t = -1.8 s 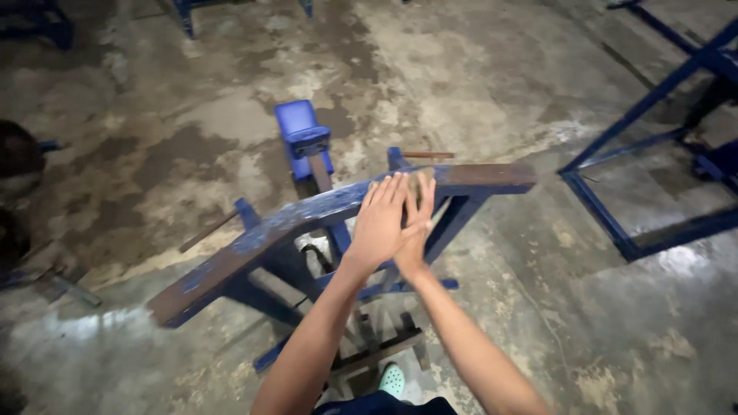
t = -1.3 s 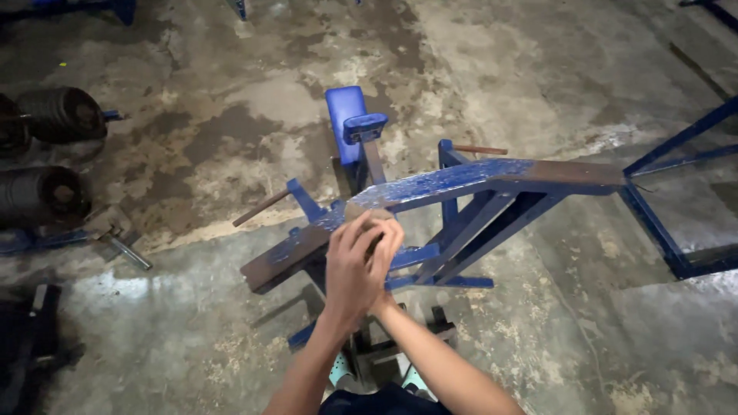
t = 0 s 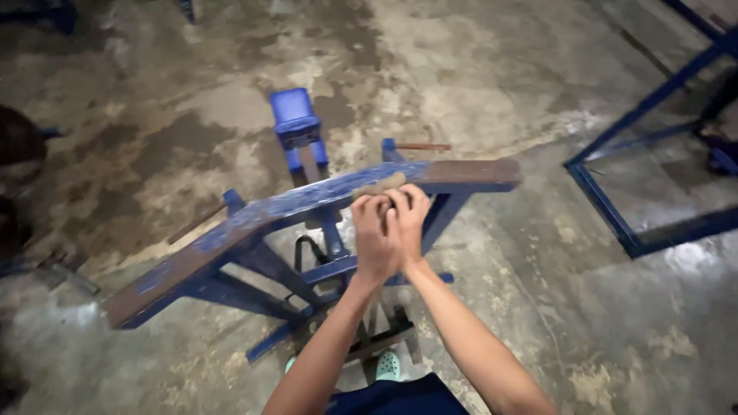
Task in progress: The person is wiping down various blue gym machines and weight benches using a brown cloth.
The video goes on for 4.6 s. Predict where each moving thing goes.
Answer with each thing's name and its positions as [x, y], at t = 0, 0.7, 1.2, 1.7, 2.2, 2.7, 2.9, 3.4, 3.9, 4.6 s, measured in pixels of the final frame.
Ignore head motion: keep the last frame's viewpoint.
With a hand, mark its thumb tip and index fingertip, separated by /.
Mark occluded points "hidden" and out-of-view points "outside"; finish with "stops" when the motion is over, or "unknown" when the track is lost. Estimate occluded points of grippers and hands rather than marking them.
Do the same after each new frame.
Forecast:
brown cloth: [381, 190] [498, 206] [405, 210] [404, 212] [398, 242] [451, 208] [448, 214] [415, 250] [360, 330] [326, 339]
left hand: [389, 213]/[380, 199] [500, 233]/[499, 211] [400, 219]/[392, 210] [405, 218]/[391, 207] [402, 245]/[385, 244] [454, 214]/[442, 206] [451, 219]/[438, 211] [431, 255]/[417, 256] [352, 314]/[341, 315] [313, 335]/[303, 323]
right hand: [386, 211]/[390, 193] [492, 214]/[509, 206] [399, 222]/[413, 211] [402, 219]/[410, 213] [399, 249]/[402, 239] [450, 214]/[463, 206] [445, 222]/[457, 217] [423, 251]/[432, 239] [364, 324]/[359, 319] [337, 322]/[330, 321]

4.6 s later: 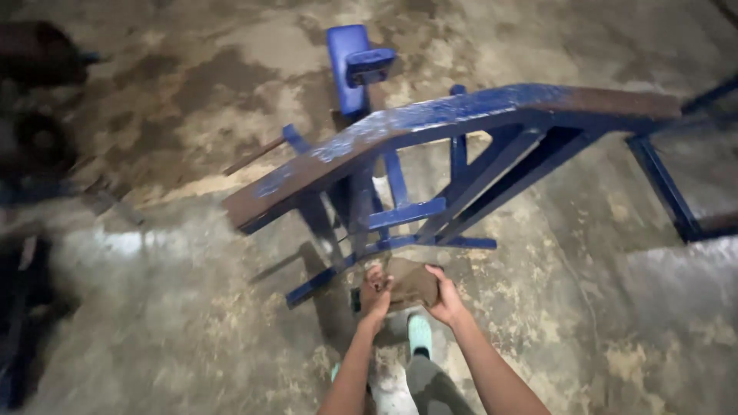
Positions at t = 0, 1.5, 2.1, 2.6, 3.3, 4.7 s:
brown cloth: [408, 284] [444, 206] [397, 225] [375, 232] [372, 228] [384, 214]
left hand: [393, 279]/[379, 267] [398, 265]/[388, 238] [392, 269]/[380, 240] [378, 266]/[358, 238] [383, 267]/[369, 246] [387, 238]/[364, 218]
right hand: [426, 267]/[414, 266] [438, 224]/[448, 201] [391, 241]/[398, 223] [386, 217]/[381, 213] [372, 224]/[380, 228] [377, 219]/[384, 207]

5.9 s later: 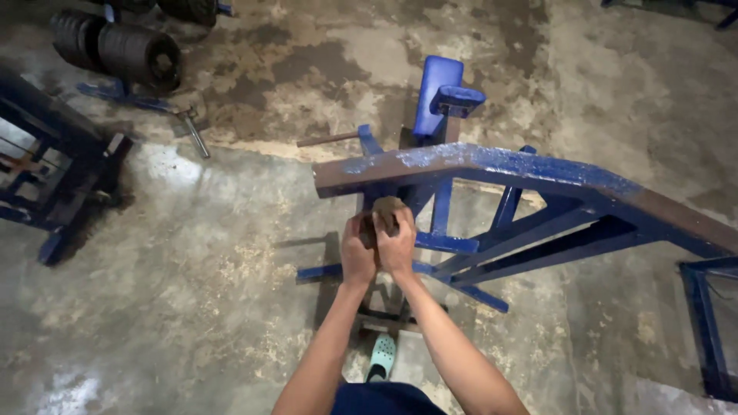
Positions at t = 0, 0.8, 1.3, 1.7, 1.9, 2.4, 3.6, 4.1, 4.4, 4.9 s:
brown cloth: [386, 212] [388, 203] [370, 211] [376, 202] [381, 200] [385, 214] [365, 235] [366, 215] [344, 250] [273, 269]
left hand: [378, 229]/[369, 214] [370, 211]/[375, 201] [352, 230]/[350, 208] [356, 225]/[353, 212] [353, 223]/[353, 208] [344, 232]/[346, 226] [367, 245]/[367, 240] [356, 220]/[359, 204] [335, 258]/[342, 240] [248, 247]/[278, 252]
right hand: [377, 214]/[385, 206] [387, 199]/[394, 200] [352, 212]/[365, 212] [350, 213]/[361, 203] [359, 213]/[371, 204] [383, 211]/[392, 207] [370, 239]/[369, 238] [370, 218]/[370, 212] [351, 251]/[354, 245] [277, 268]/[284, 253]

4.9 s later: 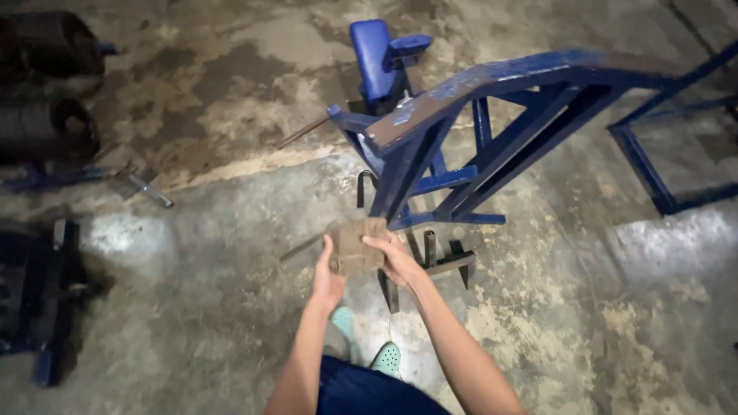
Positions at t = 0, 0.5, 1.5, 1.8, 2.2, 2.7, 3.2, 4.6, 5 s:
brown cloth: [357, 246] [295, 249] [201, 101] [218, 59] [257, 6] outside outside [371, 25] [375, 28]
left hand: [326, 237]/[348, 234] [286, 248]/[282, 234] [192, 93]/[197, 101] [211, 55]/[217, 64] outside/[248, 3] outside outside [376, 24]/[379, 28] [373, 22]/[378, 26]
right hand: [367, 239]/[360, 228] [321, 236]/[321, 231] [210, 87]/[216, 90] [224, 44]/[231, 48] outside/[276, 7] outside outside [369, 22]/[371, 27] [368, 14]/[371, 22]

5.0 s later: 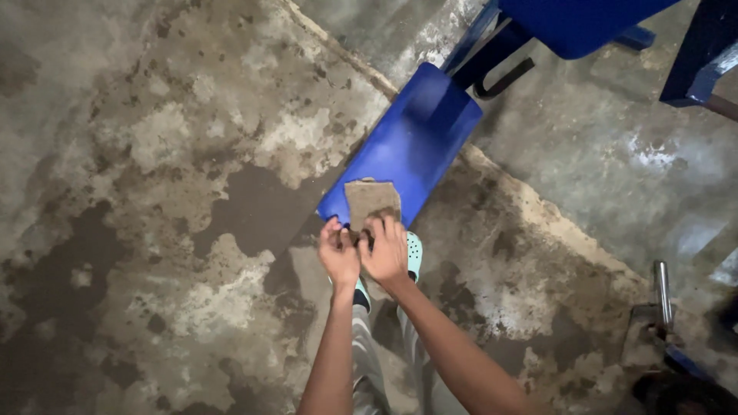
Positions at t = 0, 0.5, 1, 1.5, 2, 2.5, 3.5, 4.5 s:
brown cloth: [372, 207] [357, 177] [338, 214] [335, 195] [365, 225] [331, 195] [396, 185] [394, 183]
left hand: [344, 230]/[336, 219] [311, 222]/[313, 212] [303, 234]/[315, 227] [303, 233]/[313, 216] [304, 226]/[309, 213] [296, 228]/[308, 214] [349, 198]/[344, 186] [366, 181]/[357, 168]
right hand: [358, 243]/[364, 225] [334, 196]/[337, 165] [339, 242]/[317, 224] [310, 220]/[305, 196] [357, 253]/[346, 234] [317, 220]/[317, 207] [379, 202]/[390, 172] [379, 202]/[383, 176]

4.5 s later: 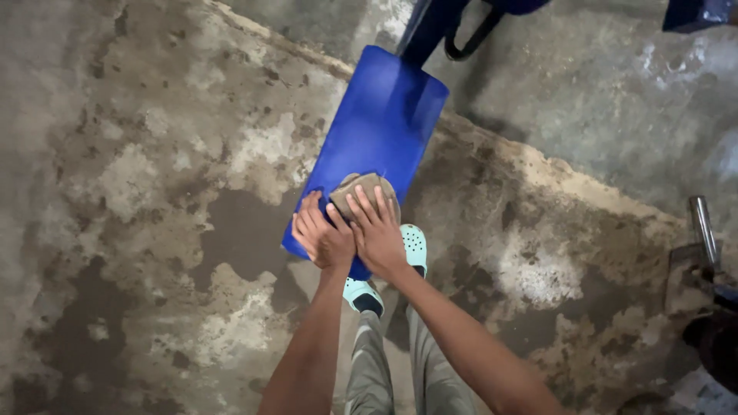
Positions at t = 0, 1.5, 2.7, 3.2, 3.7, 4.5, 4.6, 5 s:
brown cloth: [364, 197] [328, 178] [351, 120] [381, 182] [399, 206] [389, 149] [398, 115] [355, 140]
left hand: [330, 204]/[317, 191] [331, 208]/[301, 190] [338, 201]/[297, 189] [326, 201]/[305, 185] [340, 197]/[310, 183] [362, 173]/[353, 145] [361, 171]/[346, 142] [363, 187]/[325, 145]
right hand: [352, 222]/[349, 192] [326, 209]/[311, 187] [335, 148]/[323, 129] [381, 211]/[372, 185] [392, 206]/[413, 191] [378, 172]/[373, 145] [381, 133]/[383, 102] [339, 166]/[323, 144]

